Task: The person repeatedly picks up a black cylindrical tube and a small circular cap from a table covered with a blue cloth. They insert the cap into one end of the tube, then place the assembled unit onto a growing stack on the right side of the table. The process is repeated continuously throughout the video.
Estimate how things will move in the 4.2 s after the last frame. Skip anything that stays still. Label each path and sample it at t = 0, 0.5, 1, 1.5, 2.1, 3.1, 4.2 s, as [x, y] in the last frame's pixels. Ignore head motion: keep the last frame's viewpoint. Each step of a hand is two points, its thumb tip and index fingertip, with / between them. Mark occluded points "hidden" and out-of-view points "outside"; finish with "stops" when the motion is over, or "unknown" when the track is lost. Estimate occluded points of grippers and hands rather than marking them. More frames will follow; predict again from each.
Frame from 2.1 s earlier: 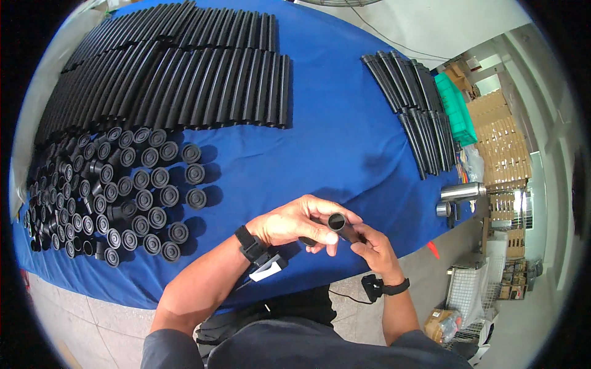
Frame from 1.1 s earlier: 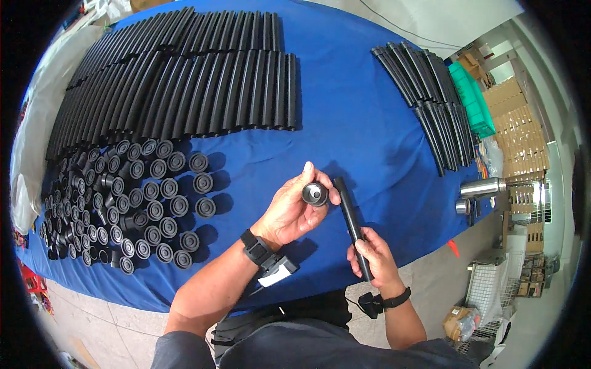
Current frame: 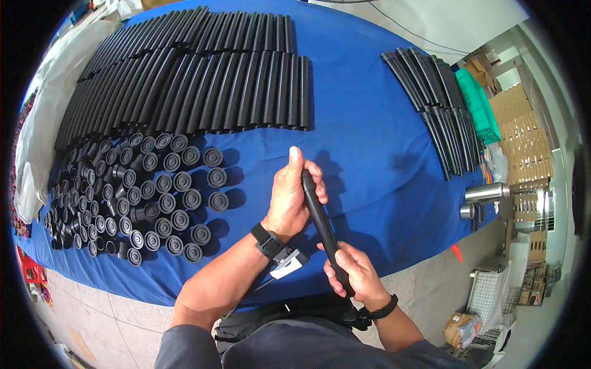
black cylindrical tube: [327, 235] [324, 235] [329, 233] [319, 228] [315, 229] [323, 237] [344, 243]
left hand: [289, 148]/[314, 175] [293, 150]/[314, 175] [278, 142]/[318, 158] [281, 148]/[303, 175] [279, 149]/[297, 180] [303, 155]/[313, 177] [347, 186]/[333, 203]
right hand: [339, 250]/[320, 248] [332, 252]/[322, 247] [334, 256]/[334, 242] [325, 259]/[336, 239] [320, 263]/[332, 244] [333, 258]/[321, 260] [345, 268]/[342, 257]

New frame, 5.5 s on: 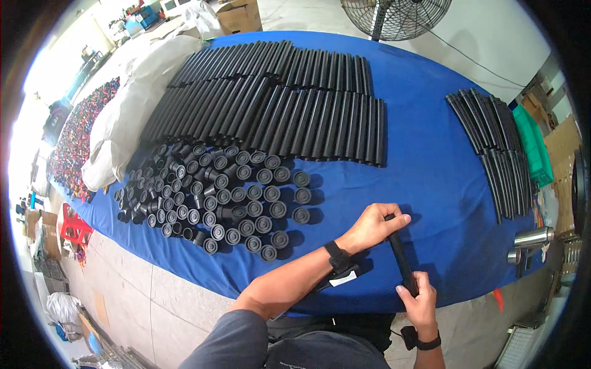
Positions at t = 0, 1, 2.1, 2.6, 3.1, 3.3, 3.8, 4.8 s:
left hand: [408, 217]/[398, 228] [406, 213]/[397, 223] [391, 206]/[383, 220] stops

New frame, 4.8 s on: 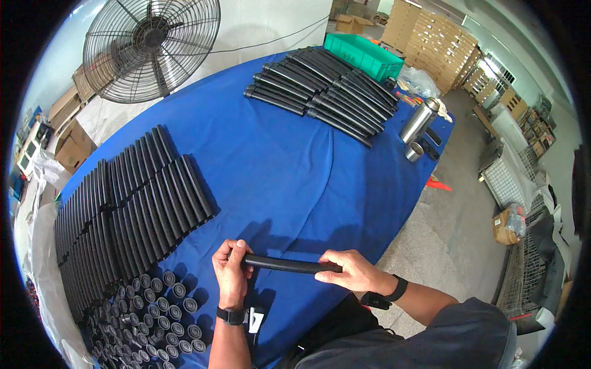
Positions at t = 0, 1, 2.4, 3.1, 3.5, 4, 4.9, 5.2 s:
black cylindrical tube: [291, 266] [293, 265] [288, 236] [351, 99] [351, 100] [367, 103] stops
black circular cap: [247, 259] [246, 258] [238, 237] [332, 86] [332, 86] [343, 86] stops
left hand: [240, 240]/[246, 251] [241, 240]/[246, 251] [232, 242]/[230, 232] [249, 250]/[249, 249] [248, 251]/[248, 250] [247, 249]/[248, 250] [252, 244]/[253, 248] [253, 244]/[253, 247]
right hand: [318, 281]/[322, 265] [322, 278]/[324, 260] [323, 240]/[319, 227] [365, 114]/[369, 108] [370, 113]/[371, 108] [391, 156]/[407, 139] [404, 156]/[416, 149] [407, 161]/[421, 146]

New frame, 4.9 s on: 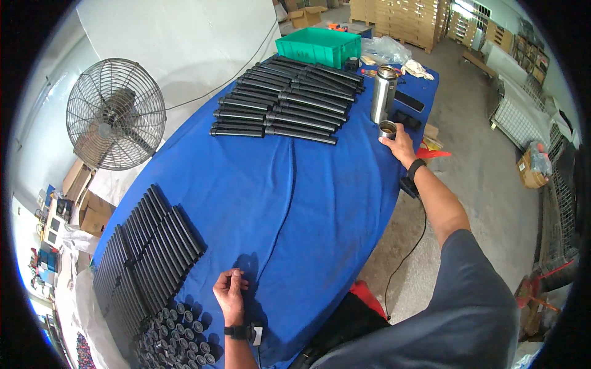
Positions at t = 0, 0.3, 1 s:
small steel cup: [387, 131] [378, 136] outside
right hand: [380, 139]/[392, 126] [373, 147]/[385, 125] outside/[244, 357]

